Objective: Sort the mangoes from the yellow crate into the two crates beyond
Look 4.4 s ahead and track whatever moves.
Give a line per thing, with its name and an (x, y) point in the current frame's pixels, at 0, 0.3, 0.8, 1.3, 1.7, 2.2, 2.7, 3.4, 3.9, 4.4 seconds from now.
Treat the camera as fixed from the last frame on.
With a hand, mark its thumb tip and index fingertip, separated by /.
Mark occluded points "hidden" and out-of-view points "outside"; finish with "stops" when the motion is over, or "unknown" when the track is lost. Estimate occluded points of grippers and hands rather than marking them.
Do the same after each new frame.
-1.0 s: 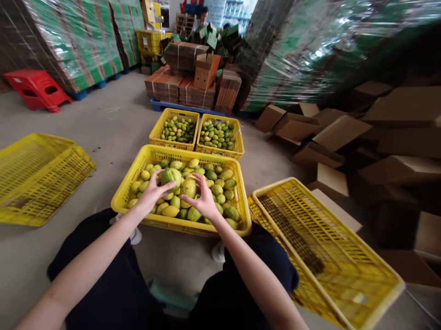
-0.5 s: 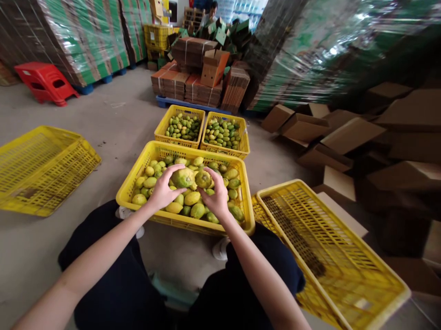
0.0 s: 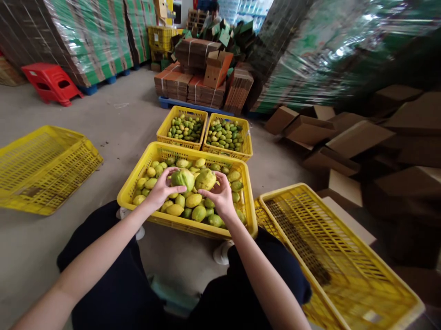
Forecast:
large green-yellow mango: (183, 180) (186, 173) (190, 179) (192, 168) (188, 172) (177, 171) (180, 176) (202, 177) (208, 172) (203, 167)
yellow-green mango: (205, 180) (207, 171) (209, 179) (225, 174) (224, 179) (218, 182) (207, 185) (220, 183) (227, 181) (224, 173)
left hand: (184, 188)/(179, 171) (179, 171)/(184, 168) (188, 164)/(193, 168) (185, 154)/(196, 158) (183, 161)/(191, 162) (169, 160)/(179, 162) (172, 168)/(181, 169) (198, 166)/(204, 168) (214, 182)/(207, 158) (207, 180)/(206, 158)
right hand: (199, 190)/(210, 172) (209, 181)/(213, 169) (216, 167)/(207, 169) (236, 161)/(221, 160) (230, 164)/(219, 169) (218, 168)/(217, 167) (208, 174)/(203, 173) (223, 175)/(221, 175) (229, 174)/(232, 168) (216, 176)/(227, 162)

